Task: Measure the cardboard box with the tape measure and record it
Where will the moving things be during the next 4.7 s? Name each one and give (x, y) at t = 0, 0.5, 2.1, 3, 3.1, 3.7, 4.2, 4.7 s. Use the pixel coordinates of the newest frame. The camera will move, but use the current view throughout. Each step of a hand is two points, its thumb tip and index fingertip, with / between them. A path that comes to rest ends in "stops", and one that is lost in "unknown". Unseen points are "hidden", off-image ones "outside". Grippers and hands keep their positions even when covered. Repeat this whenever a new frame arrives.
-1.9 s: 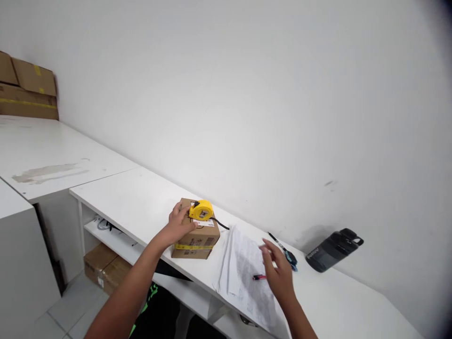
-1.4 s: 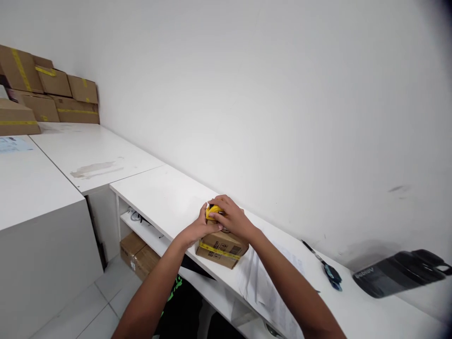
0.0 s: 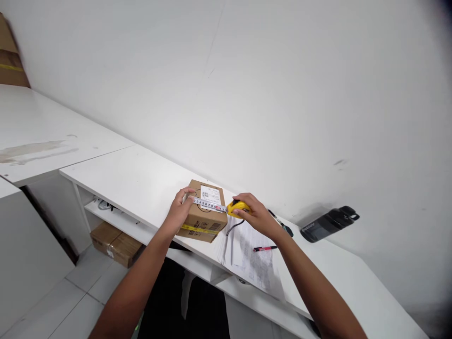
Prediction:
small cardboard box with yellow tape: (205, 213) (203, 220) hidden hidden (203, 212) (187, 213) (198, 217) (200, 226)
yellow tape measure: (238, 208) (197, 196) (237, 211) (198, 178) (210, 179) (216, 203) (186, 199) (187, 199)
left hand: (193, 197)/(194, 192) (205, 213)/(186, 195) unknown
right hand: (237, 209)/(233, 199) (195, 196)/(191, 186) (231, 209)/(230, 203) (196, 175)/(197, 171) (207, 174)/(207, 169) (211, 200)/(213, 184) (181, 204)/(179, 192) (184, 201)/(180, 191)

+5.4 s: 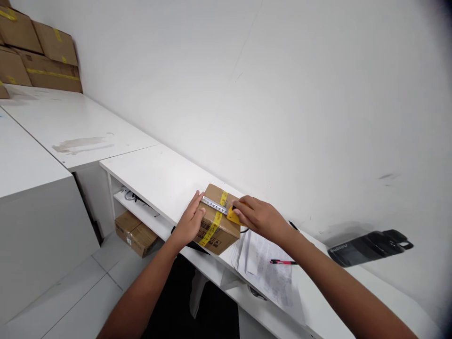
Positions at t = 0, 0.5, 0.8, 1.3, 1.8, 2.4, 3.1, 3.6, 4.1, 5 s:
small cardboard box with yellow tape: (218, 220) (216, 219) (215, 217) (209, 218) (226, 181) stops
yellow tape measure: (234, 214) (257, 228) (258, 223) (205, 192) outside (302, 335) (290, 239) (287, 236) stops
red and black pen: (283, 262) (283, 262) (283, 262) (283, 262) (283, 262) (283, 262) (301, 254) (313, 279) (340, 292) (325, 288)
left hand: (201, 207)/(203, 192) (202, 204)/(204, 191) (202, 203)/(203, 189) (201, 202)/(202, 188) (218, 175)/(213, 165) outside/(313, 316) (295, 257)/(295, 241) (287, 253)/(295, 252) (293, 290)/(306, 285) (291, 288)/(298, 287)
right hand: (237, 211)/(231, 206) (260, 224)/(253, 216) (260, 218)/(254, 212) (205, 186)/(203, 185) outside (302, 337)/(284, 313) (302, 262)/(299, 254) (309, 266)/(306, 257) (325, 269)/(307, 269) (304, 268)/(297, 274)

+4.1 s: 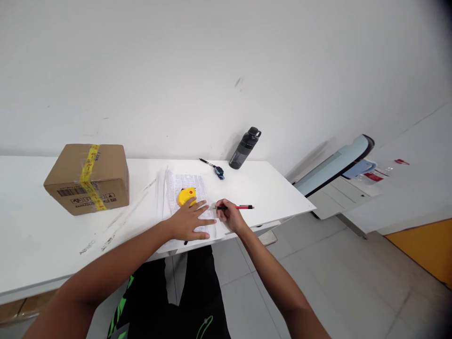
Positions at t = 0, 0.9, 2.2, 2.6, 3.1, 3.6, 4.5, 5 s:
yellow tape measure: (186, 197) (186, 197) (186, 197) (186, 197) (187, 198) (186, 191) (204, 207) (207, 208)
red and black pen: (236, 207) (230, 211) (232, 212) (232, 210) (227, 211) (204, 195) stops
left hand: (210, 237)/(217, 223) (210, 234)/(215, 226) (209, 232)/(215, 226) (209, 232)/(215, 226) (196, 207)/(186, 185) (194, 199)/(185, 181) (203, 220)/(204, 189) (205, 220)/(212, 198)
right hand: (224, 198)/(215, 206) (213, 208)/(211, 216) (215, 207)/(214, 217) (215, 208)/(215, 218) (217, 205)/(219, 201) (213, 206)/(211, 195) (213, 206)/(211, 199) (215, 206)/(210, 200)

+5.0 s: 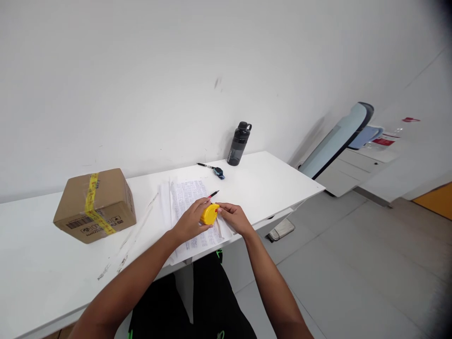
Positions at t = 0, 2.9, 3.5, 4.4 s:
small cardboard box with yellow tape: (96, 204) (96, 263) (43, 312) (114, 251)
yellow tape measure: (210, 214) (248, 209) (105, 262) (166, 220)
left hand: (212, 225)/(213, 202) (82, 282)/(88, 237) (80, 287)/(97, 276) (72, 240)/(71, 247)
right hand: (218, 210)/(213, 204) (252, 204)/(242, 199) (112, 287)/(127, 214) (165, 230)/(167, 216)

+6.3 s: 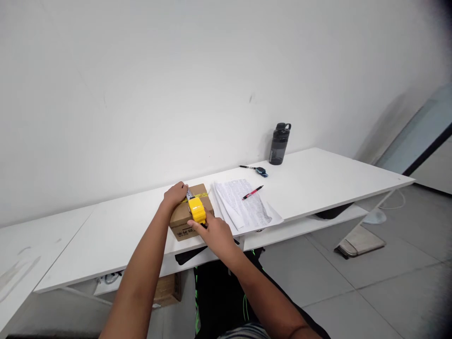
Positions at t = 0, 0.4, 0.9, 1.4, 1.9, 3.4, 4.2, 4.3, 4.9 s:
small cardboard box with yellow tape: (189, 213) (187, 211) (188, 214) (190, 220) (172, 225) (179, 222) stops
yellow tape measure: (197, 209) (183, 216) (207, 209) (188, 189) (180, 184) (204, 192) (197, 191) stops
left hand: (187, 185)/(186, 191) (171, 190)/(171, 196) (179, 189)/(177, 196) (182, 186)/(183, 195) (149, 214)/(158, 218) (163, 222)/(152, 216) stops
right hand: (189, 221)/(200, 207) (178, 231)/(187, 220) (207, 219)/(207, 219) (190, 191)/(193, 190) (189, 177)/(190, 189) (204, 198)/(206, 193) (197, 198)/(195, 187) stops

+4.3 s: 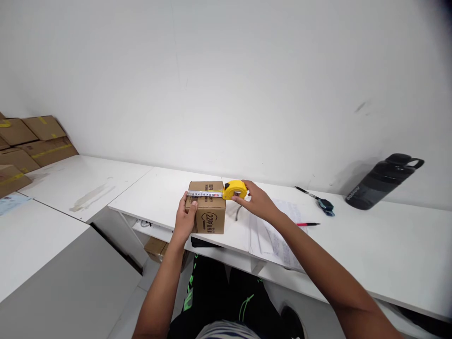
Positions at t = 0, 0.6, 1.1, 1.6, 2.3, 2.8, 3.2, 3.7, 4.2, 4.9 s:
small cardboard box with yellow tape: (207, 207) (206, 207) (207, 205) (216, 200) (220, 201) (217, 208) (217, 208) (221, 218) stops
yellow tape measure: (235, 190) (235, 190) (234, 192) (248, 196) (249, 209) (245, 204) (250, 196) (209, 178) (227, 201) (222, 192)
left hand: (194, 200)/(187, 191) (195, 201)/(188, 191) (196, 201)/(188, 191) (201, 197)/(197, 189) (207, 193)/(198, 188) (200, 202)/(196, 191) (203, 202)/(188, 195) (206, 187)/(206, 188) (207, 189)/(209, 185) (204, 189)/(207, 185)
right hand: (234, 196)/(236, 184) (234, 198)/(238, 184) (230, 200)/(236, 191) (241, 201)/(250, 190) (240, 211)/(247, 204) (239, 207)/(248, 206) (246, 199)/(254, 198) (206, 180)/(210, 172) (224, 204)/(224, 192) (219, 193)/(221, 181)

